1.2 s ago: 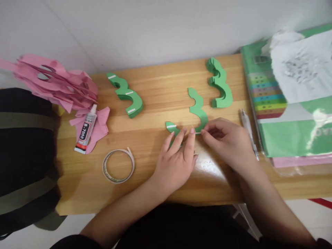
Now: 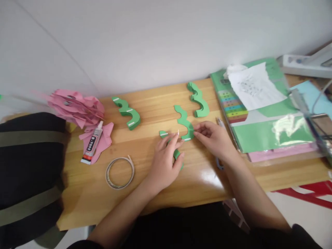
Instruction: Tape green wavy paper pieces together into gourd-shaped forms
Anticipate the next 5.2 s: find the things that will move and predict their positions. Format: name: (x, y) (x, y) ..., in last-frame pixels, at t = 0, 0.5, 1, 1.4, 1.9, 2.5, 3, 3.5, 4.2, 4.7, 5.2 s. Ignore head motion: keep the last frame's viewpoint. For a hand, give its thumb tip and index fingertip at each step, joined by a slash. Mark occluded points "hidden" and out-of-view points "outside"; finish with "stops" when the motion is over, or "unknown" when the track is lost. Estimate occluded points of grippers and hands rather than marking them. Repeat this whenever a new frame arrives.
green wavy paper piece: (184, 122) (184, 122) (184, 122) (186, 128) stops
thin white tape strip: (178, 133) (191, 142) (203, 139) (189, 131) (186, 130) stops
left hand: (181, 153)/(182, 134) (189, 168)/(192, 144) (189, 157)/(190, 142) (192, 161)/(189, 146) (189, 150)/(187, 136) (188, 147)/(184, 134) (187, 146)/(183, 133) (187, 146)/(183, 133) (192, 150)/(184, 131) (189, 148)/(183, 132) (186, 146)/(183, 133)
right hand: (194, 132)/(195, 130) (198, 143)/(199, 145) (209, 140)/(211, 145) (192, 130)/(197, 134) (188, 129)/(192, 132) (186, 129)/(193, 131) (188, 129)/(192, 131) (188, 129)/(192, 132) (189, 129)/(192, 132) (186, 129)/(195, 133) (195, 130)/(197, 126)

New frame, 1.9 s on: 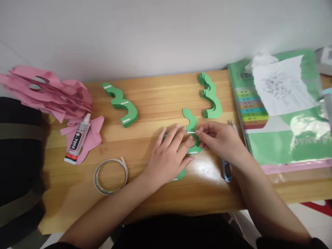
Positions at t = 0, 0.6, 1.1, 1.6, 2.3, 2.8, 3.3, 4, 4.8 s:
white tape roll: (111, 176) (111, 176) (111, 176) (111, 176) (111, 176) (111, 176) (111, 176) (114, 174) (141, 186)
left hand: (193, 156)/(192, 139) (192, 153)/(189, 136) (191, 152)/(187, 135) (192, 153)/(187, 135) (196, 157)/(188, 133) (193, 153)/(188, 134) (190, 151)/(188, 135) (124, 184)/(118, 169) (143, 205)/(146, 203)
right hand: (195, 132)/(198, 136) (192, 132)/(200, 135) (194, 132)/(198, 135) (194, 131)/(198, 136) (195, 132)/(198, 135) (192, 131)/(202, 137) (202, 133)/(206, 130) (189, 177)/(189, 173) (158, 213)/(156, 191)

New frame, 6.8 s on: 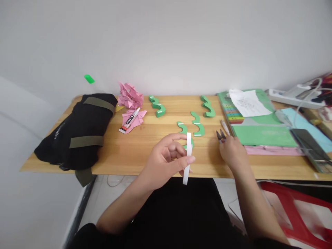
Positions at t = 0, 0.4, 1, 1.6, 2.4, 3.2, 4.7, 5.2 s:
white tape roll: (187, 160) (190, 160) (192, 162) (146, 136) (138, 141) (142, 148) stops
blue-handled thread snips: (222, 138) (220, 150) (213, 149) (213, 127) (194, 122) (199, 124) (194, 133) (193, 133)
thin white tape strip: hidden hidden hidden (149, 121) (145, 127) (186, 131) (187, 125) (186, 126)
left hand: (194, 159)/(188, 140) (198, 160)/(192, 139) (201, 165)/(196, 143) (153, 138)/(150, 123) (144, 146)/(144, 128) (179, 143)/(187, 130) (187, 126)/(186, 127) (186, 127)/(186, 127)
right hand: (223, 141)/(223, 140) (226, 153)/(214, 154) (209, 148)/(216, 162) (213, 124)/(209, 138) (190, 124)/(186, 133) (188, 131)/(195, 141) (198, 131)/(187, 145) (196, 132)/(187, 145)

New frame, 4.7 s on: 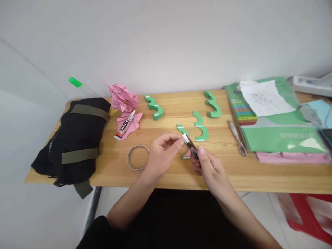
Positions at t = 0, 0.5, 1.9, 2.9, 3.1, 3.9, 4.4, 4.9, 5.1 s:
blue-handled thread snips: (193, 150) (192, 149) (200, 159) (202, 164) (220, 151) (223, 146) (225, 143) stops
green wavy paper piece: (200, 125) (200, 125) (200, 125) (200, 125) (200, 125) (200, 125) (202, 137) (203, 134) (201, 138)
thin white tape strip: (185, 138) (185, 138) (188, 146) (194, 157) (189, 142) (214, 140) (221, 132) (198, 126) (196, 127)
thin white tape strip: hidden hidden (190, 138) (193, 143) (184, 128) (198, 124) (192, 118) (187, 113) (187, 115)
left hand: (185, 140)/(184, 141) (184, 139)/(184, 140) (193, 150)/(190, 140) (192, 155)/(195, 145) (187, 145)/(185, 132) (195, 144)/(199, 126) (203, 158)/(210, 146) (193, 133)/(191, 110) (193, 133)/(191, 110)
right hand: (199, 147)/(186, 159) (196, 147)/(186, 158) (207, 162)/(206, 165) (205, 165)/(209, 168) (220, 150)/(221, 149) (220, 139)/(220, 143) (223, 132)/(223, 135) (199, 124)/(200, 128) (197, 124)/(198, 129)

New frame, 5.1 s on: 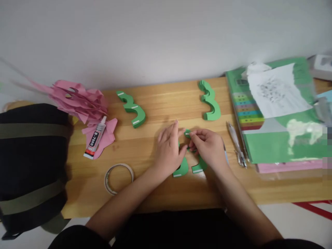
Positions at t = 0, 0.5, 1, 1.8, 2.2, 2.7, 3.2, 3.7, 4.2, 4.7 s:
folded green paper gourd shape: (181, 160) (181, 160) (181, 160) (176, 162) (177, 155) (173, 162) (171, 154) (170, 152) (170, 152) (172, 168)
thin white tape strip: (176, 122) (178, 125) (184, 128) (192, 176) (196, 162) (187, 156) (176, 150) (175, 144) (174, 145) (176, 148)
left hand: (184, 143)/(180, 118) (183, 143)/(183, 123) (180, 144)/(186, 128) (181, 183)/(187, 169) (178, 174)/(178, 170) (162, 177)/(165, 158) (168, 172)/(175, 156) (170, 171)/(176, 157) (172, 171)/(177, 156) (163, 164)/(167, 152)
right hand: (189, 133)/(190, 138) (188, 132)/(187, 137) (187, 132)/(192, 132) (195, 179)/(197, 172) (198, 170)/(200, 159) (185, 169)/(186, 155) (177, 147)/(179, 151) (176, 145)/(177, 150) (177, 144)/(180, 150) (207, 152)/(206, 151)

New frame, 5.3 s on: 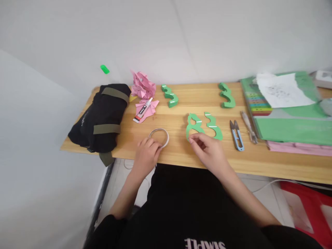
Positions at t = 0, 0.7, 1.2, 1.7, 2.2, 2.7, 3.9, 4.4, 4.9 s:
white tape roll: (159, 138) (197, 163) (198, 139) (204, 123) (203, 116) (201, 116) (149, 127) stops
blue-handled thread snips: (237, 135) (237, 135) (233, 133) (228, 138) (216, 150) (213, 148) (204, 132) (208, 137) (217, 129)
short white tape piece: hidden hidden hidden hidden hidden hidden (194, 149) (196, 152) (203, 141)
left hand: (161, 148)/(162, 150) (189, 156)/(195, 151) (188, 120)/(198, 120) (192, 113)/(203, 109) (201, 139)/(211, 115) (201, 137)/(211, 118) (192, 144)/(184, 127) (192, 147)/(183, 139) (199, 142)/(200, 143)
right hand: (191, 140)/(188, 141) (203, 149)/(197, 148) (233, 138)/(237, 135) unknown

